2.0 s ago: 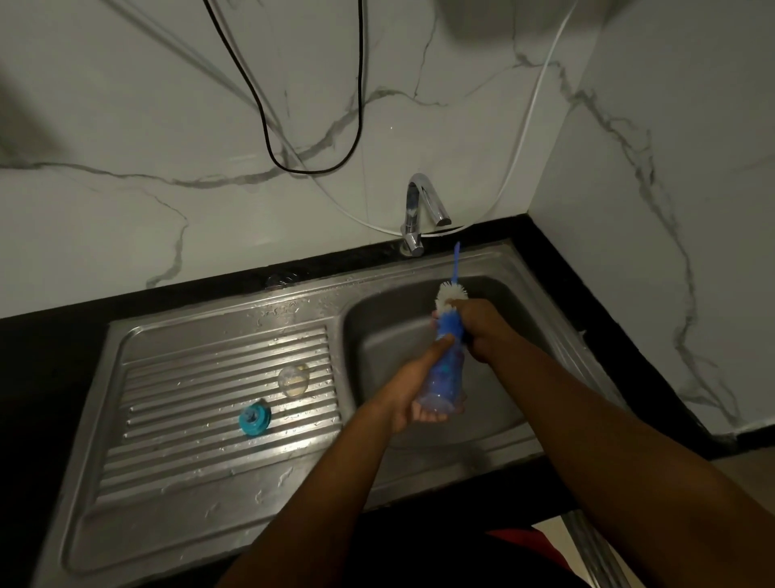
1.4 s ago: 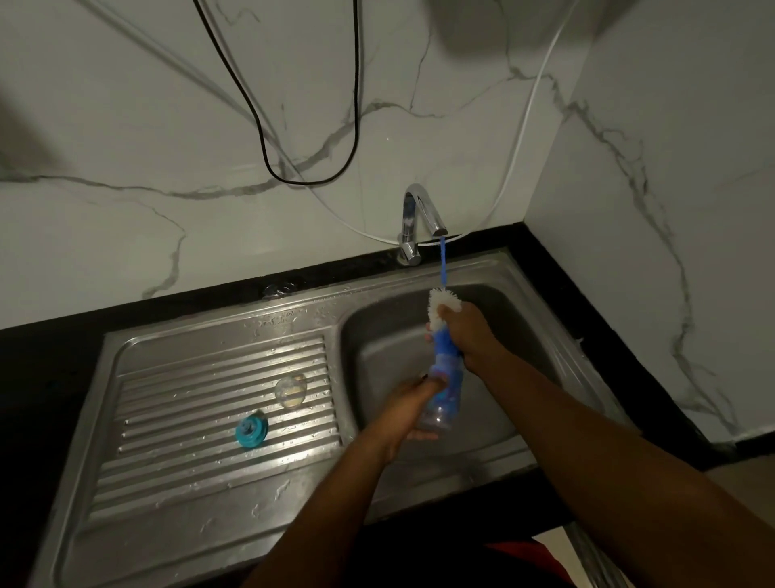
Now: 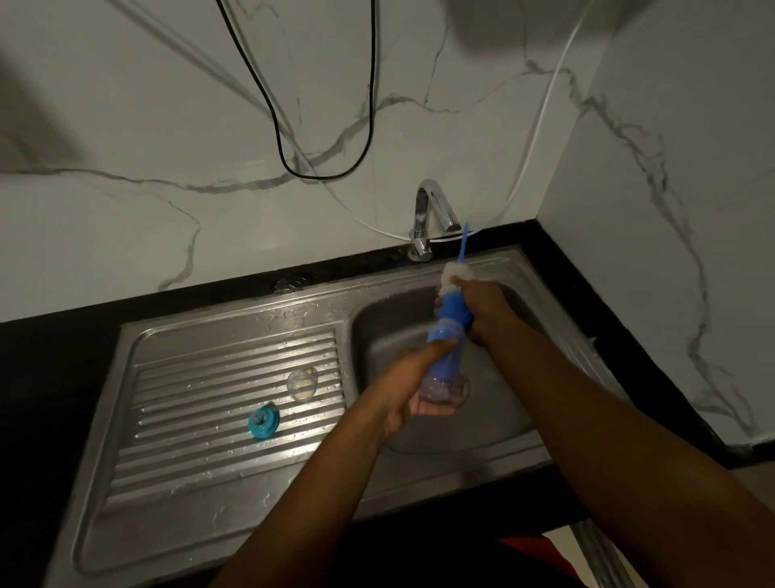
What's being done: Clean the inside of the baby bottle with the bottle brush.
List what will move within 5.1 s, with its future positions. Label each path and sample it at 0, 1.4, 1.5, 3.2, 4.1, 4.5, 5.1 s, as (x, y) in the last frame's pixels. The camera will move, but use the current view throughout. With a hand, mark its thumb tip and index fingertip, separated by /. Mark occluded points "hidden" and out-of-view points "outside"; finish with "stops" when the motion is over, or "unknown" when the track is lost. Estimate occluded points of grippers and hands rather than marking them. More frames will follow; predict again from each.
clear baby bottle: (444, 364) (460, 370) (458, 376) (380, 331) (379, 321) (403, 343) (385, 326)
blue and white bottle brush: (457, 280) (473, 288) (469, 298) (443, 372) (438, 351) (431, 333) (435, 337)
left hand: (452, 338)/(454, 354) (477, 358)/(472, 374) (475, 363)/(469, 384) (410, 329)/(412, 324) (378, 305)/(387, 309) (387, 306)/(416, 306) (374, 307)/(390, 307)
right hand: (445, 276)/(438, 290) (470, 292)/(463, 293) (468, 301)/(464, 300) (439, 386)/(432, 323) (429, 383)/(443, 324) (428, 358)/(435, 313) (446, 378)/(451, 317)

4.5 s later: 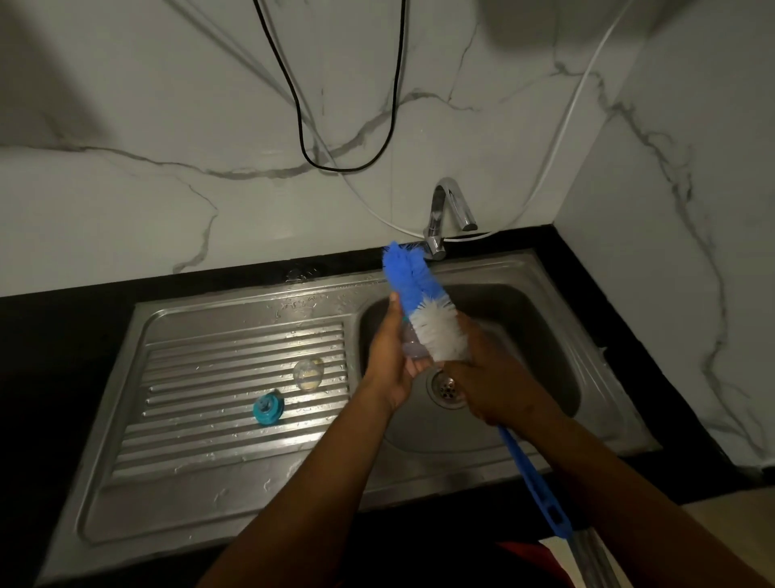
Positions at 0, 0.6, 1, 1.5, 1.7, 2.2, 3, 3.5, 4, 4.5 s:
clear baby bottle: (412, 339) (395, 322) (395, 322) (387, 297) (398, 300) (404, 304) (409, 318) (401, 333) (401, 350) (411, 344)
blue and white bottle brush: (441, 331) (445, 336) (432, 326) (439, 322) (450, 317) (443, 291) (442, 306) (433, 327) (424, 334) (444, 334)
left hand: (399, 301)/(428, 304) (385, 301)/(401, 303) (400, 286)/(409, 288) (405, 289)/(406, 281) (405, 291)/(406, 284) (387, 282)/(413, 287) (398, 294)/(425, 297) (385, 295)/(413, 300) (388, 300)/(419, 304) (390, 308)/(428, 317)
right hand: (437, 356)/(446, 312) (453, 377)/(462, 317) (449, 366)/(449, 296) (454, 375)/(453, 349) (468, 366)/(469, 324) (464, 342)/(462, 308) (463, 353)/(462, 324) (453, 373)/(453, 340) (448, 387)/(445, 347) (459, 384)/(459, 353)

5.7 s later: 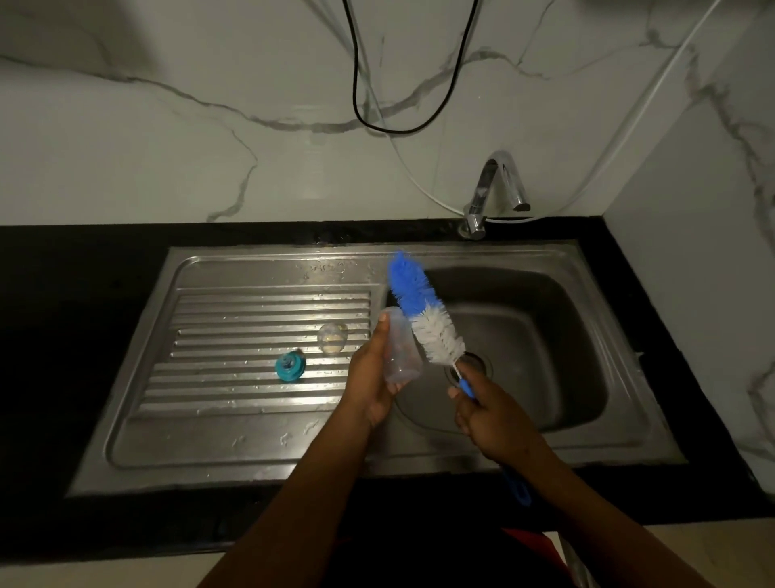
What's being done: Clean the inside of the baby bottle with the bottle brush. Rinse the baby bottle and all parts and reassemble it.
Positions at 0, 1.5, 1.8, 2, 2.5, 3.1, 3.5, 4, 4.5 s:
clear baby bottle: (400, 347) (317, 340) (383, 322) (434, 306) (488, 292) (500, 296) (498, 273) (490, 278) (484, 309)
blue and white bottle brush: (438, 337) hidden (269, 334) stops
left hand: (391, 319)/(409, 325) (315, 309)/(330, 320) (395, 289)/(389, 300) (444, 281)/(437, 291) (494, 236)/(480, 239) (478, 219)/(479, 226) (470, 223)/(463, 223) (471, 272)/(465, 266) (495, 270)/(494, 287)

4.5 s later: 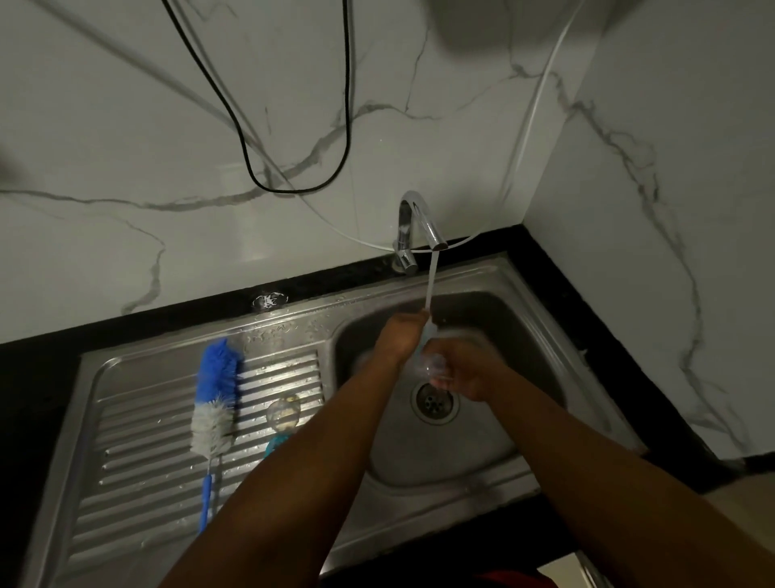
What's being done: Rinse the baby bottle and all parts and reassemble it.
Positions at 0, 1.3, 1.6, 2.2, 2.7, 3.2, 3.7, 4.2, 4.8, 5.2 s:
clear baby bottle: (430, 348) (430, 294) (425, 307) (437, 298) (433, 320) (427, 337) (423, 282) (425, 291) (426, 355) (369, 375)
left hand: (431, 308)/(434, 324) (415, 290)/(430, 293) (443, 301)/(425, 291) (452, 296)/(431, 276) (422, 318)/(433, 302) (417, 298)/(428, 306) (404, 275)/(420, 275) (405, 288)/(411, 282) (393, 352)/(405, 354) (373, 368)/(375, 379)
right hand: (421, 352)/(423, 352) (420, 299)/(440, 282) (433, 288)/(421, 307) (446, 295)/(432, 303) (425, 300)/(419, 306) (417, 336)/(418, 333) (411, 285)/(419, 278) (429, 277)/(417, 281) (426, 342)/(412, 348) (378, 377)/(374, 376)

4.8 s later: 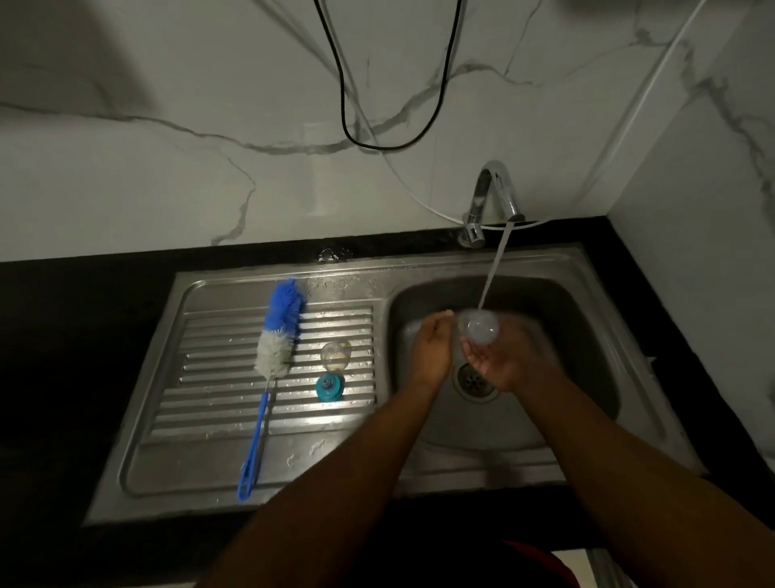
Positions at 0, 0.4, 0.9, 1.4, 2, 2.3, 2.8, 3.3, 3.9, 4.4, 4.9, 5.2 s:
clear baby bottle: (480, 327) (422, 335) (331, 307) stops
clear bottle cap: (335, 355) (335, 355) (335, 355) (335, 355) (379, 331) (445, 329) (482, 281) (487, 293) (498, 266) (489, 271) (500, 269) (489, 276)
left hand: (450, 316)/(460, 321) (427, 327)/(427, 339) (347, 318)/(331, 298) (348, 325)/(313, 310) (374, 323)/(372, 320) (424, 315)/(445, 345) (441, 318)/(457, 339) (451, 337)/(456, 343) (449, 344)/(455, 348) (431, 357)/(430, 351) (348, 400)/(343, 376) (343, 400)/(344, 372)
right hand: (483, 314)/(467, 319) (430, 337)/(425, 337) (427, 362)/(423, 365) (434, 372)/(430, 376) (441, 358)/(433, 359) (439, 330)/(441, 312) (466, 290)/(480, 277) (494, 279)/(476, 292) (482, 285)/(504, 268) (489, 257)/(480, 278) (505, 260)/(487, 269) (484, 261)/(484, 272)

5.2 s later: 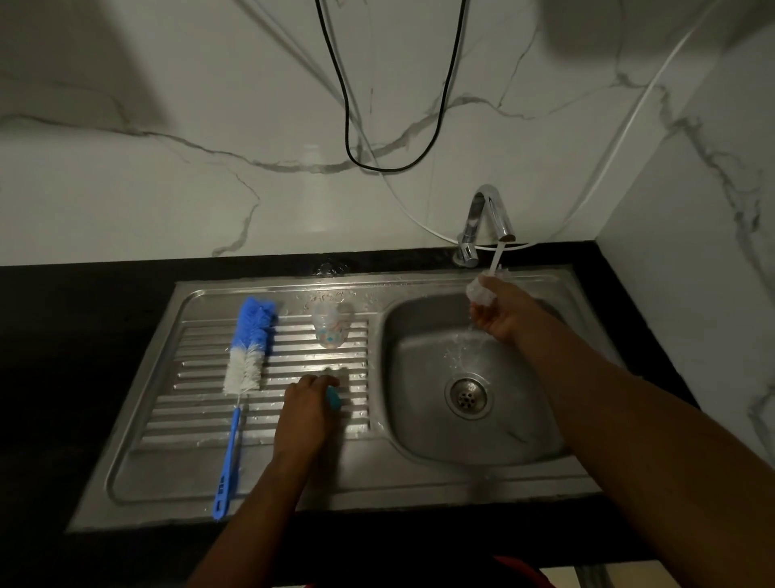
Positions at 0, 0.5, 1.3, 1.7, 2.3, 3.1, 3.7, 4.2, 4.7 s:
clear baby bottle: (331, 323) (331, 323) (331, 323) (331, 323) (331, 323) (331, 323) (362, 301) (481, 293) (485, 294)
clear bottle cap: (481, 292) (494, 284) (482, 284) (449, 362) (408, 362) (349, 362) (349, 362) hidden hidden
teal ring with nipple: (332, 396) (421, 352) (439, 364) (435, 348) (413, 313) (475, 298) (488, 303) (514, 315) (510, 297)
left hand: (336, 411)/(338, 382) (415, 344)/(413, 335) (433, 341)/(427, 352) (423, 326)/(420, 337) (398, 309)/(395, 307) (413, 302)/(405, 277) (380, 312)/(358, 290) (490, 310)/(480, 288) (502, 271)/(490, 290)
right hand: (476, 278)/(477, 289) (479, 295)/(496, 278) (484, 277)/(472, 287) (438, 379)/(440, 363) (361, 389)/(361, 376) (463, 303)/(480, 289) (486, 287)/(483, 296) (509, 299)/(509, 309) (521, 282)/(500, 300)

